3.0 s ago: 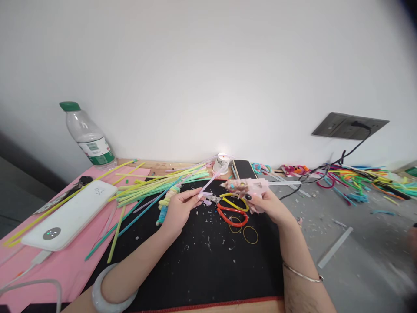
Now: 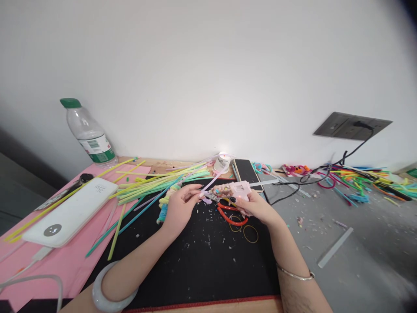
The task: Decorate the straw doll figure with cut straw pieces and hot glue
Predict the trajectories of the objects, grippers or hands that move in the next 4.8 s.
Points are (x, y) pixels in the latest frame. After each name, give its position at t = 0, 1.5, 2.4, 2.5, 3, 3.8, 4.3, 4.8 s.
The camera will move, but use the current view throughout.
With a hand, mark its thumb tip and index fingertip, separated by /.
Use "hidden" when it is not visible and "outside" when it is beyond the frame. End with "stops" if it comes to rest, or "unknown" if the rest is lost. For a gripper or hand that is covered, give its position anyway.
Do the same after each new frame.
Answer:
pink hot glue gun: (237, 190) (269, 178) (276, 192) stops
right hand: (232, 199)/(237, 205) (264, 185)/(262, 179) (237, 186)/(229, 175) (230, 189)/(220, 182) (221, 194)/(213, 193) (217, 197)/(209, 192) (214, 197)/(210, 195) (214, 197)/(211, 197)

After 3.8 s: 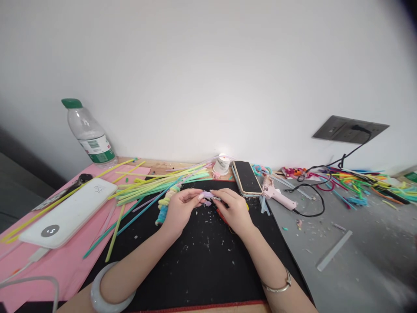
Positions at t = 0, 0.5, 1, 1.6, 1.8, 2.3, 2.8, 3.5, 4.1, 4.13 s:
left hand: (204, 194)/(203, 192) (205, 195)/(204, 192) (205, 196)/(204, 193) (207, 201)/(207, 194) (206, 202)/(210, 198) (205, 201)/(210, 200) stops
right hand: (216, 199)/(209, 193) (214, 198)/(209, 197) (214, 199)/(210, 199) (214, 200)/(211, 200) (214, 201)/(210, 201) stops

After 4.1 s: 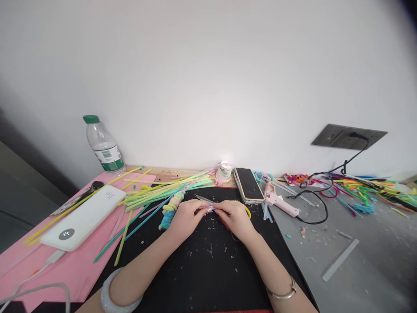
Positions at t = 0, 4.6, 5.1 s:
right hand: (216, 209)/(211, 209) (254, 181)/(252, 170) (214, 207)/(210, 203)

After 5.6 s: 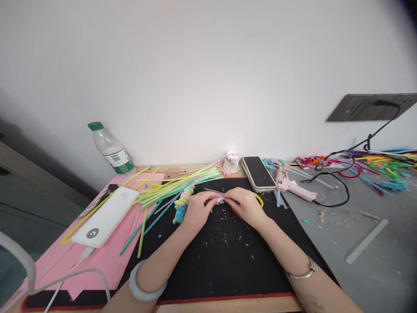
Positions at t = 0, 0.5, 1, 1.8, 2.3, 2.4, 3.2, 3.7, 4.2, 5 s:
lilac pipe cleaner with folded end: (220, 197) (220, 198) (219, 196) (209, 184) (208, 183) (208, 183) (208, 183) (214, 188) stops
red and yellow handled scissors: (225, 197) (225, 197) (225, 197) (237, 201) (245, 190) (245, 187) (238, 196) (238, 201) stops
left hand: (217, 199)/(221, 198) (218, 199)/(222, 197) (215, 198)/(220, 195) (207, 187)/(208, 181) (206, 186)/(205, 180) (207, 186)/(207, 181) (206, 185)/(204, 185) (213, 189)/(211, 189) stops
right hand: (225, 199)/(221, 199) (226, 199)/(221, 200) (228, 198)/(223, 190) (245, 206)/(242, 199) (240, 194)/(249, 194) (240, 191)/(249, 191) (236, 201)/(246, 201) (235, 207)/(248, 206) stops

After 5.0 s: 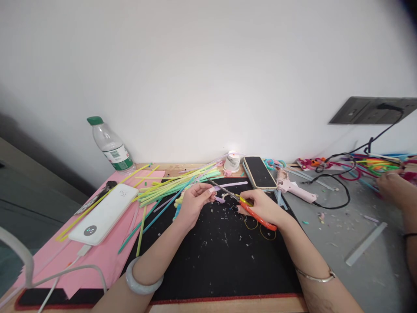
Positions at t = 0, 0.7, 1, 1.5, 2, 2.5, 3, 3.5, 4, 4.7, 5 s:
lilac pipe cleaner with folded end: (216, 189) (215, 187) (215, 188) (216, 190) (216, 190) (218, 194) (220, 196) stops
left hand: (214, 189)/(213, 188) (213, 187)/(211, 187) (214, 187)/(213, 186) (215, 190)/(215, 188) (215, 190)/(214, 188) (218, 193)/(217, 192) (221, 195)/(218, 193) (222, 196)/(220, 195) (222, 198)/(219, 197) (225, 201)/(224, 196) (225, 199)/(224, 197)
right hand: (239, 208)/(252, 208) (242, 202)/(253, 205) (239, 201)/(244, 201) (240, 191)/(239, 194) (230, 197)/(227, 197) (228, 196)/(226, 193) (226, 197)/(224, 193) (227, 196)/(221, 191) (228, 196)/(223, 191) (229, 194)/(226, 194) (228, 194)/(226, 196)

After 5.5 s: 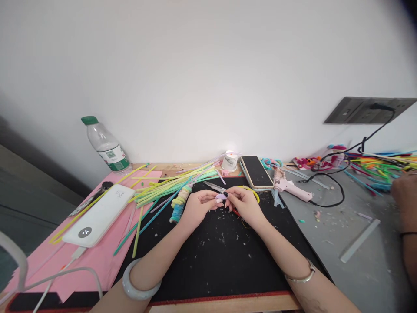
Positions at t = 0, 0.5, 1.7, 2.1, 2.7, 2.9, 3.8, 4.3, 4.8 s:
pink hot glue gun: (288, 185) (288, 185) (288, 185) (288, 185) (282, 183) (282, 182) (238, 189) (237, 190) (240, 188)
lilac pipe cleaner with folded end: (220, 197) (210, 185) (214, 190) (209, 185) (213, 186) (213, 187) (210, 186) stops
small folded lilac pipe cleaner piece: (220, 202) (219, 208) (213, 202) (206, 203) stops
left hand: (223, 200)/(221, 197) (209, 187)/(207, 185) (212, 189)/(211, 189) (206, 187)/(206, 185) (207, 189)/(210, 183) (208, 190)/(210, 185) (208, 187)/(206, 185) (209, 187)/(204, 186) (206, 187)/(202, 185)
right hand: (226, 194)/(224, 196) (225, 201)/(220, 202) (227, 197)/(220, 194) (235, 191)/(228, 188) (287, 190)/(290, 180) (287, 189)/(291, 179) (236, 197)/(231, 193) (234, 197)/(230, 194) (237, 194)/(233, 192)

